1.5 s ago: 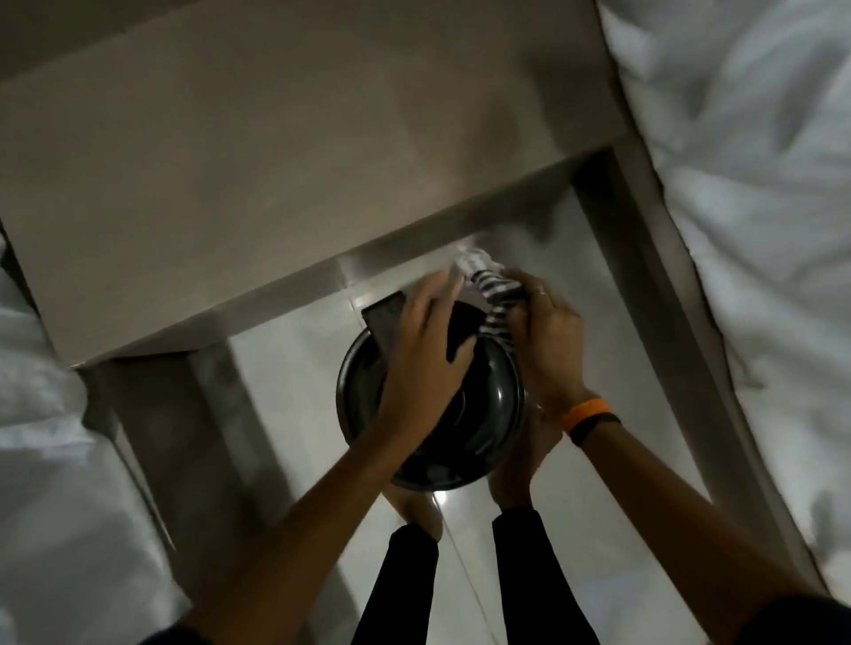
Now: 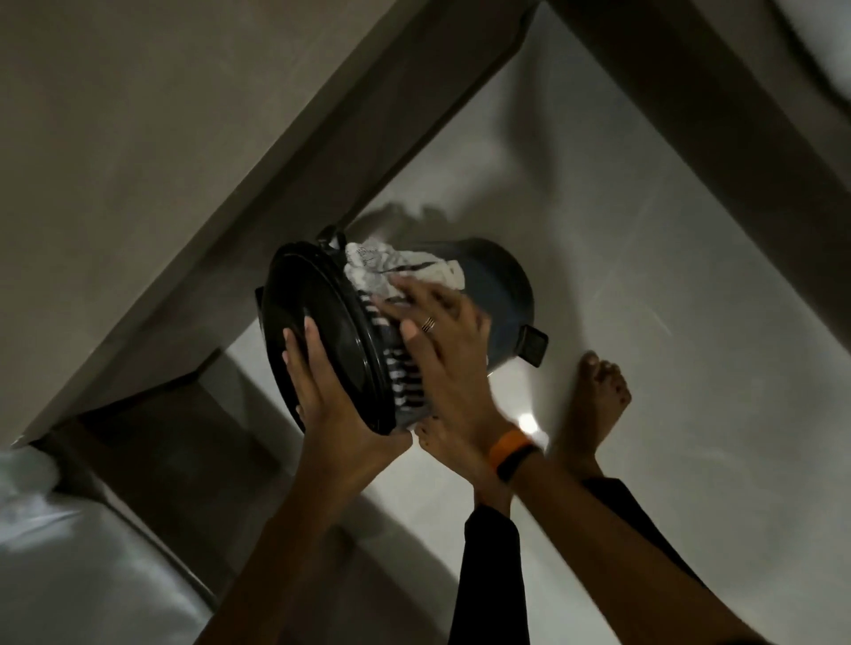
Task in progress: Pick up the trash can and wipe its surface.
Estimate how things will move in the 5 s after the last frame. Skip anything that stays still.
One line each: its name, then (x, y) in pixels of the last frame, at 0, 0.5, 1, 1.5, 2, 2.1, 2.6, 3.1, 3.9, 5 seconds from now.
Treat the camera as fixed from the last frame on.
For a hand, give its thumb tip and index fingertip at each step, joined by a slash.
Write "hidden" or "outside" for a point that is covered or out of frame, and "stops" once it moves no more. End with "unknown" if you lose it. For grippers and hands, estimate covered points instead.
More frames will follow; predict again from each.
checkered cloth rag: (396, 313) (441, 323) (500, 349) (467, 338) (475, 339) (490, 327) (478, 379) (480, 335) (558, 280) (542, 300)
dark pedal trash can with black lid: (392, 330) (398, 361) (417, 376) (425, 389) (420, 374) (419, 378) (423, 362) (415, 336) (435, 311) (431, 308)
left hand: (426, 427)/(324, 314) (423, 447)/(349, 378) (460, 480)/(406, 453) (476, 494)/(436, 419) (448, 476)/(410, 396) (440, 474)/(402, 392) (465, 416)/(385, 328) (437, 352)/(352, 279) (508, 398)/(409, 292) (484, 346)/(402, 239)
right hand: (408, 306)/(386, 278) (422, 333)/(411, 296) (498, 351)/(487, 318) (462, 335)/(437, 307) (446, 351)/(420, 314) (475, 328)/(459, 305) (461, 406)/(463, 357) (433, 384)/(446, 332) (545, 286)/(550, 265) (539, 301)/(550, 276)

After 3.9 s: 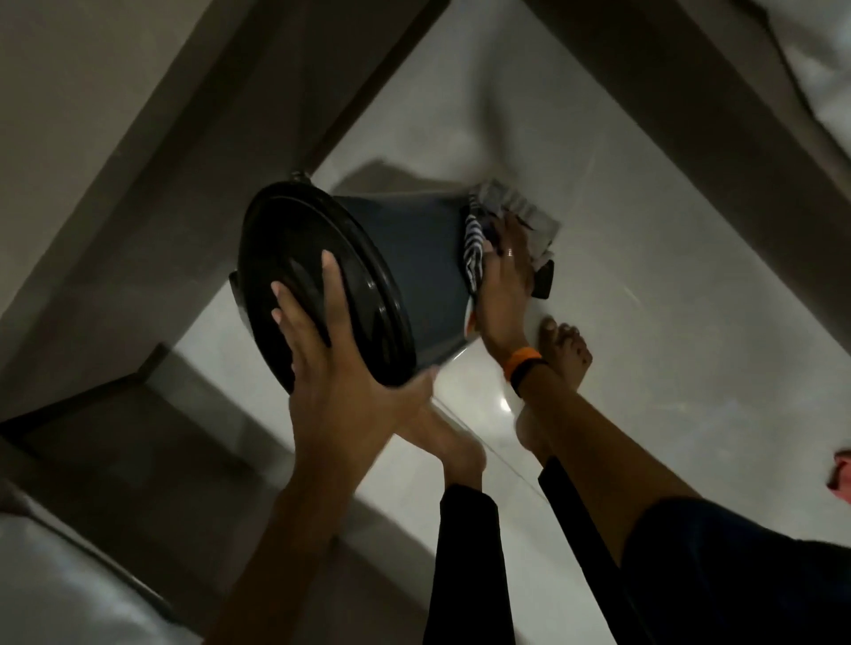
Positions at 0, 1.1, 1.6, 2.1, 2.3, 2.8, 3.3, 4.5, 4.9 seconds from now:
checkered cloth rag: (499, 239) (483, 260) (482, 243) (478, 272) (463, 289) (436, 268) (486, 225) (427, 263) (479, 260)
dark pedal trash can with black lid: (375, 282) (384, 276) (376, 295) (376, 320) (366, 307) (353, 297) (366, 278) (364, 254) (367, 264)
left hand: (443, 359)/(321, 252) (412, 305)/(310, 195) (357, 330)/(247, 237) (383, 331)/(290, 245) (384, 321)/(289, 222) (360, 307)/(264, 205) (401, 338)/(294, 225) (392, 306)/(283, 176) (411, 317)/(319, 193)
right hand: (485, 246)/(491, 226) (478, 261)/(490, 235) (468, 256)/(495, 234) (475, 270)/(486, 252) (419, 316)/(437, 266) (406, 281)/(422, 237) (486, 227)/(489, 207) (386, 311)/(405, 260) (471, 261)/(487, 251)

